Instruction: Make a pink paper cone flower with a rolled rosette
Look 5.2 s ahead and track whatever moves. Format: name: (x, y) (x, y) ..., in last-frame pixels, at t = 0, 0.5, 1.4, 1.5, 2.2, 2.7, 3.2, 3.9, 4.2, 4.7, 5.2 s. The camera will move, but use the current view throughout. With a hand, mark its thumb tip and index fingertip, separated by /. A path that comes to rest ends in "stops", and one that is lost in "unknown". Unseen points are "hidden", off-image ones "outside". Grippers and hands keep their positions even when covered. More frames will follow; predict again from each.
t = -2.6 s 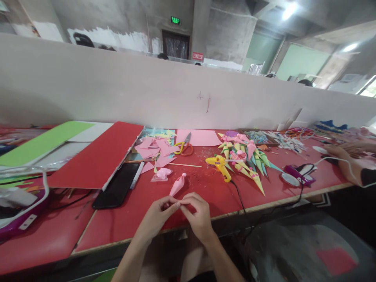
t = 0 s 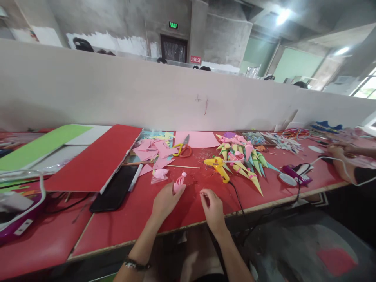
pink paper cone flower: (179, 185) (176, 195) (176, 197) (176, 196) (176, 197) (175, 196) (175, 198) (176, 197) (176, 195) (176, 197) (175, 198)
left hand: (183, 186)/(179, 191) (178, 185)/(180, 196) (177, 186)/(181, 197) (177, 186)/(181, 197) (176, 187)/(180, 198) (175, 185)/(180, 193) (176, 185)/(180, 195) (176, 186)/(179, 196) (176, 186)/(180, 194) (176, 187)/(180, 195) (175, 189)/(181, 193)
right hand: (203, 194)/(198, 193) (186, 189)/(181, 188) (183, 192)/(179, 192) (182, 192)/(179, 192) (181, 194)/(178, 194) (184, 196)/(177, 187) (182, 194)/(178, 190) (182, 190)/(179, 189) (181, 191)/(178, 190) (181, 192)/(179, 193) (182, 196)/(181, 197)

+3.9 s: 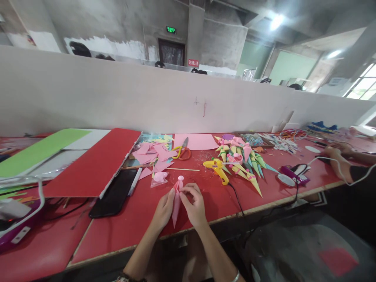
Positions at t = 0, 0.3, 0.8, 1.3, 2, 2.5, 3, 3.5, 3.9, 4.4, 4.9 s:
left hand: (177, 188)/(180, 198) (177, 188)/(181, 196) (177, 189)/(180, 197) (176, 192)/(182, 195) (168, 198)/(167, 201) (169, 200)/(173, 186) (177, 208)/(182, 195) (179, 207)/(181, 188) (171, 199)/(177, 191) (180, 200)/(176, 193) (181, 196)/(179, 187)
right hand: (183, 192)/(180, 191) (182, 193)/(179, 192) (182, 194)/(180, 195) (183, 197)/(182, 199) (183, 194)/(181, 195) (184, 194)/(180, 194) (174, 213)/(169, 212) (177, 211)/(172, 212) (198, 188)/(196, 188) (194, 189)/(193, 190) (189, 189)/(187, 189)

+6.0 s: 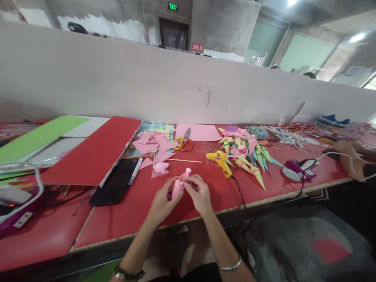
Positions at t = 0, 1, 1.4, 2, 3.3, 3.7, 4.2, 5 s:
left hand: (182, 190)/(180, 178) (180, 193)/(181, 190) (179, 193)/(180, 195) (183, 192)/(184, 191) (174, 186)/(172, 170) (178, 191)/(178, 174) (183, 191)/(179, 200) (179, 194)/(173, 205)
right hand: (185, 183)/(181, 181) (181, 189)/(176, 187) (181, 187)/(177, 186) (179, 192)/(179, 178) (176, 194)/(172, 190) (176, 195)/(172, 194) (181, 196)/(176, 193) (179, 199)/(177, 202)

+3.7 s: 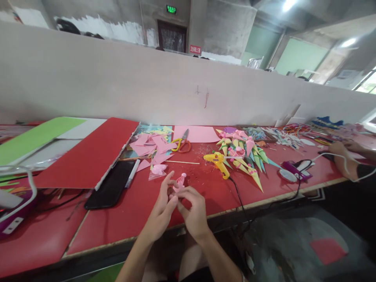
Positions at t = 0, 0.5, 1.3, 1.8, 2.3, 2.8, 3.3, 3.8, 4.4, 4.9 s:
left hand: (176, 193)/(176, 176) (181, 193)/(177, 202) (176, 196)/(171, 207) (171, 193)/(175, 192) (166, 184)/(171, 176) (177, 192)/(174, 180) (183, 185)/(183, 179) (181, 186)/(181, 178) (181, 190)/(180, 179) (181, 191)/(180, 179)
right hand: (174, 198)/(169, 197) (179, 198)/(174, 195) (177, 202)/(175, 204) (197, 183)/(193, 182) (198, 181)/(197, 187) (197, 184)/(194, 184) (191, 184)/(188, 183) (185, 183)/(181, 181) (184, 183)/(185, 175) (184, 183)/(187, 176)

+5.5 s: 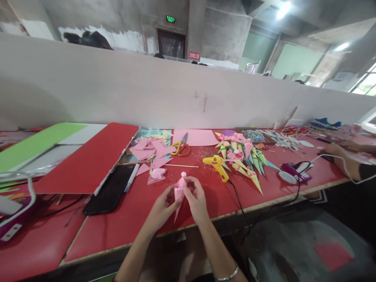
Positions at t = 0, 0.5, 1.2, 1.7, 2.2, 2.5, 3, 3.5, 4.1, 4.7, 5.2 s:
left hand: (183, 197)/(181, 185) (183, 197)/(182, 187) (183, 195)/(182, 186) (181, 195)/(178, 186) (181, 193)/(179, 186) (179, 193)/(177, 184) (179, 189)/(177, 190) (182, 188)/(180, 194) (182, 185)/(179, 195) (170, 182)/(174, 188) (151, 180)/(167, 170)
right hand: (185, 187)/(185, 179) (184, 187)/(184, 180) (182, 189)/(182, 181) (183, 188)/(183, 179) (184, 188)/(183, 180) (186, 187)/(184, 180) (186, 188)/(184, 182) (183, 186)/(181, 184) (184, 187)/(181, 184) (185, 189)/(181, 186) (174, 200)/(171, 189)

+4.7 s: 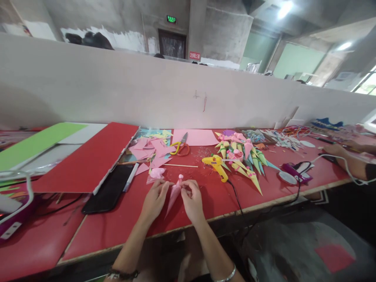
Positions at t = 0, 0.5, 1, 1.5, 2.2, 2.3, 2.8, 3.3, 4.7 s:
pink paper cone flower: (175, 193) (173, 193) (173, 193) (173, 193) (173, 193) (173, 193) (173, 193) (173, 193) (170, 186)
left hand: (168, 182)/(173, 188) (149, 180)/(166, 169) unknown
right hand: (184, 189)/(180, 186) (172, 200)/(170, 189) (172, 195)/(168, 194) (176, 197)/(171, 194) (176, 201)/(170, 199) (176, 202)/(170, 201) (176, 202)/(172, 202) (174, 205)/(167, 202) (182, 188)/(176, 187)

